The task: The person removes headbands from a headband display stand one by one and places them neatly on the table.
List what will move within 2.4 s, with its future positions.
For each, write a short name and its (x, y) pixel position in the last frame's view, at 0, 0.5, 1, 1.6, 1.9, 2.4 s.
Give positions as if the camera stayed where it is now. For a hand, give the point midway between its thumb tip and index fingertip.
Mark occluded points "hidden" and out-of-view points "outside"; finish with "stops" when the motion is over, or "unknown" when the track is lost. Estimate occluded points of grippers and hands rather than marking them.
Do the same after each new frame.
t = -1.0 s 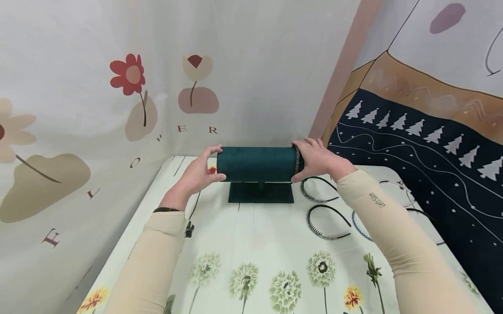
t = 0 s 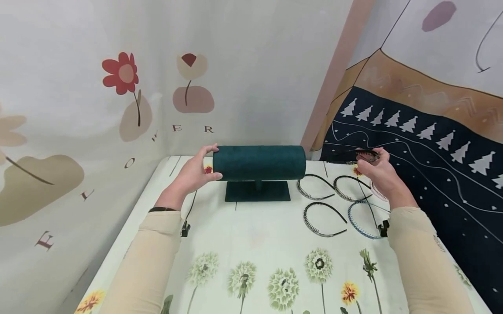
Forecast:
black toothed headband: (358, 156) (359, 160) (331, 177) (278, 217) (272, 219) hidden
right hand: (358, 153) (362, 150) (319, 174) (268, 220) (261, 220) unknown

